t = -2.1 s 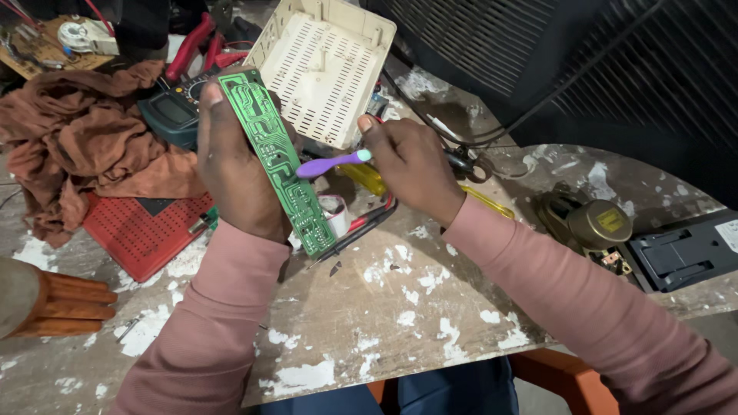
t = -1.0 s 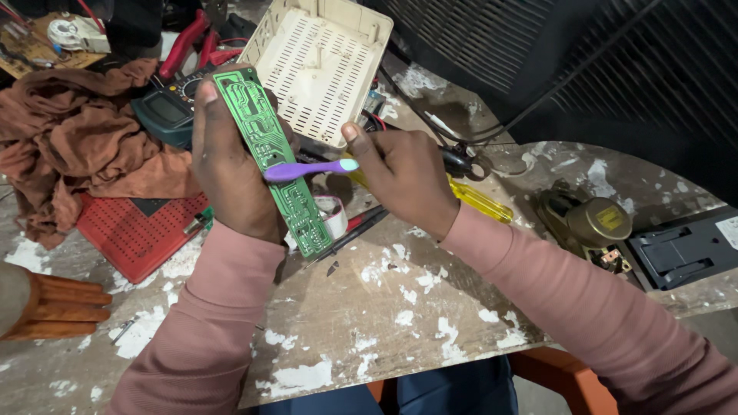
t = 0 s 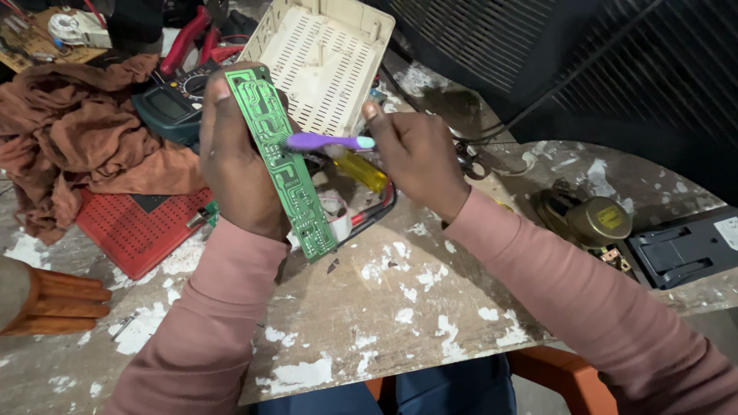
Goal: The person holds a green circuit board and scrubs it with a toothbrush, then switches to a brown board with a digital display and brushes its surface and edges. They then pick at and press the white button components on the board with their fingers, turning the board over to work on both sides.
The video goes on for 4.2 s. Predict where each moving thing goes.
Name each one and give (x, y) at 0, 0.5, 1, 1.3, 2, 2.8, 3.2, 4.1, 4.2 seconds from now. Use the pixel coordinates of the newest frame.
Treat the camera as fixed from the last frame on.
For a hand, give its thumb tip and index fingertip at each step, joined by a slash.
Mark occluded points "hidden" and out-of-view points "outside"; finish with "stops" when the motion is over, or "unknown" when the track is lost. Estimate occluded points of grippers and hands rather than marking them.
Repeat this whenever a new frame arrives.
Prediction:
left hand: (214, 84)/(264, 79) (224, 86)/(272, 82) (226, 88)/(271, 79) (226, 83)/(273, 80) (225, 85)/(274, 83) (224, 89)/(271, 79) (224, 89)/(273, 78) (229, 86)/(277, 81) (231, 81)/(281, 80)

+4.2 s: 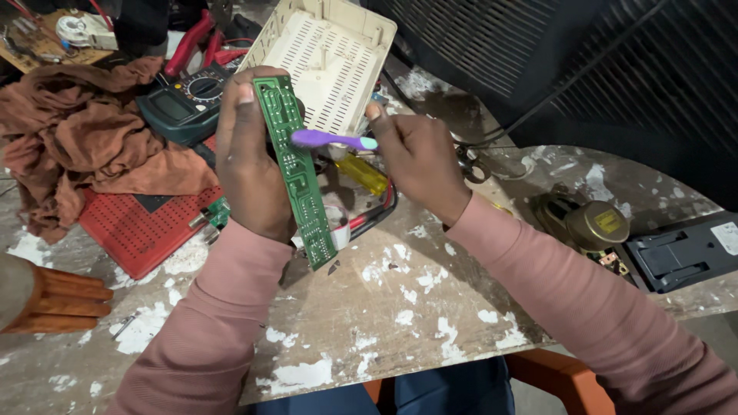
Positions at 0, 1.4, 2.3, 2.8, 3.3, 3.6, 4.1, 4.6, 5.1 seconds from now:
green and brown circuit board with display: (295, 172) (316, 183) (322, 183) (332, 171) (341, 156) (355, 132) (341, 157) (301, 159) (291, 158)
purple toothbrush: (367, 143) (377, 128) (383, 119) (357, 112) (350, 128) (394, 95) (383, 115) (376, 127) (359, 157)
left hand: (235, 83)/(284, 83) (282, 95)/(318, 96) (288, 102)/(316, 105) (304, 95)/(305, 109) (310, 93)/(300, 97) (298, 94)/(293, 95) (273, 89)/(349, 106) (211, 84)/(290, 105) (189, 81)/(281, 111)
right hand: (365, 104)/(386, 155) (378, 90)/(391, 135) (387, 75)/(392, 131) (343, 155)/(351, 148) (343, 179)/(330, 153) (366, 136)/(364, 144) (351, 164)/(333, 164) (362, 138)/(358, 163) (363, 125)/(376, 156)

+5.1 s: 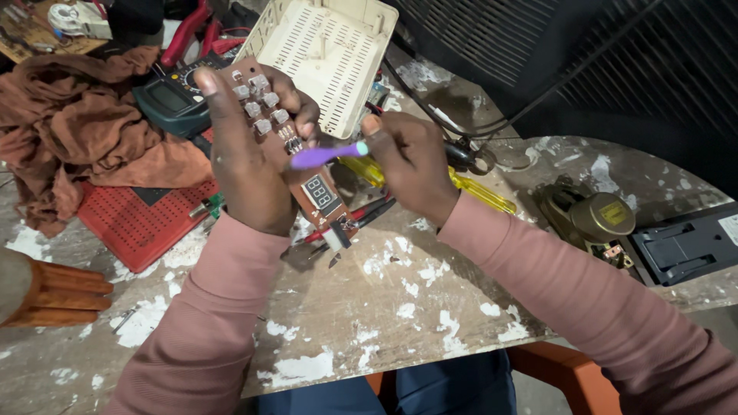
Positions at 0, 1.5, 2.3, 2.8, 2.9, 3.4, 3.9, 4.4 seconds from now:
green and brown circuit board with display: (291, 150) (267, 145) (279, 148) (240, 144) (245, 143) (251, 141) (255, 141) (243, 141)
purple toothbrush: (360, 149) (370, 142) (359, 153) (361, 148) (364, 142) (364, 148) (362, 169) (363, 163)
left hand: (186, 71)/(280, 102) (174, 70)/(264, 90) (187, 67)/(276, 87) (108, 89)/(211, 88) (115, 87)/(215, 90) (127, 87)/(233, 98) (132, 78)/(219, 81) (125, 74)/(200, 72)
right hand: (364, 116)/(377, 148) (382, 102)/(396, 141) (371, 115)/(384, 148) (367, 110)/(384, 146) (369, 107)/(388, 145) (368, 112)/(384, 146) (360, 128)/(380, 151) (360, 122)/(381, 150)

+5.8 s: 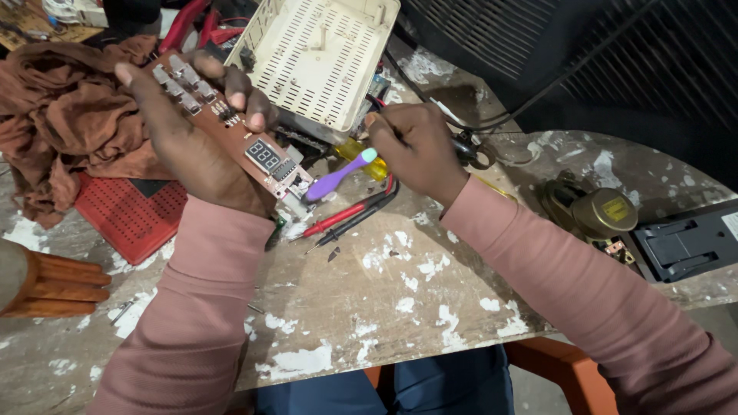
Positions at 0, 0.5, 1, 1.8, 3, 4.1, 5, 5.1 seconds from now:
green and brown circuit board with display: (232, 129) (221, 125) (265, 136) (279, 139) (280, 138) (303, 147) (315, 134) (316, 133)
purple toothbrush: (367, 156) (374, 142) (363, 144) (365, 143) (354, 91) (347, 158) (381, 142) (387, 133)
left hand: (103, 56)/(207, 74) (63, 66)/(182, 66) (142, 45)/(249, 73) (169, 45)/(280, 86) (190, 61)/(277, 88) (237, 74)/(300, 97) (267, 67)/(309, 79) (301, 82)/(302, 59)
right hand: (363, 114)/(385, 138) (374, 95)/(396, 125) (367, 98)/(388, 131) (367, 105)/(384, 143) (346, 122)/(342, 123) (340, 186)/(340, 187) (332, 174)/(345, 174) (342, 169)/(348, 169)

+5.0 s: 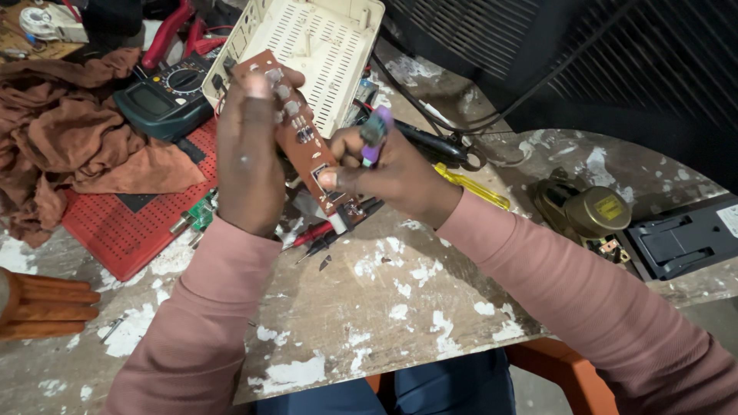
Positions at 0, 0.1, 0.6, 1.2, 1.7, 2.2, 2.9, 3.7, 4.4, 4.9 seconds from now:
green and brown circuit board with display: (306, 141) (307, 139) (327, 126) (326, 123) (323, 125) (342, 122) (323, 129) (273, 133) (287, 157) (289, 160)
purple toothbrush: (372, 146) (378, 137) (385, 101) (386, 96) (392, 96) (401, 89) (379, 93) (349, 126) (356, 107) (357, 110)
left hand: (253, 76)/(297, 85) (289, 89)/(289, 66) (331, 122)/(327, 93) (332, 120)/(328, 84) (331, 128)/(330, 74) (330, 119)/(333, 71) (305, 105)/(314, 72) (220, 82)/(274, 63) (249, 93)/(300, 82) (252, 95)/(305, 85)
right hand: (324, 180)/(337, 180) (334, 174)/(341, 174) (342, 140)/(336, 130) (345, 138)/(326, 113) (340, 134)/(341, 134) (355, 126)/(342, 116) (339, 152)/(329, 138) (362, 111)/(381, 112) (366, 95)/(392, 97) (367, 98)/(393, 99)

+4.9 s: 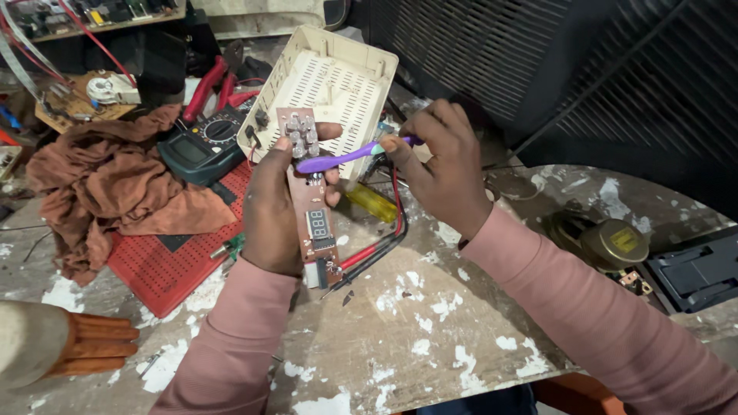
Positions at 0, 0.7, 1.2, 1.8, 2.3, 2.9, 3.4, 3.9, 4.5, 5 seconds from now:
green and brown circuit board with display: (310, 197) (310, 197) (310, 194) (319, 197) (308, 193) (310, 196) (302, 193) (310, 189) (288, 178) (285, 178)
purple toothbrush: (374, 149) (372, 153) (401, 127) (383, 143) (381, 144) (380, 143) (382, 136) (367, 143) (338, 149) (338, 151)
left hand: (278, 140)/(325, 128) (281, 140)/(331, 133) (275, 136)/(330, 119) (288, 137)/(331, 148) (267, 125)/(330, 118) (264, 126)/(321, 118) (251, 121)/(314, 112) (255, 128)/(300, 116) (216, 140)/(272, 117) (223, 137)/(275, 109)
right hand: (383, 138)/(407, 137) (380, 142)/(404, 144) (405, 110)/(414, 130) (391, 126)/(411, 148) (386, 125)/(403, 145) (381, 125)/(404, 148) (384, 113)/(408, 133) (378, 136)/(397, 168) (373, 163)/(353, 146) (373, 163)/(354, 147)

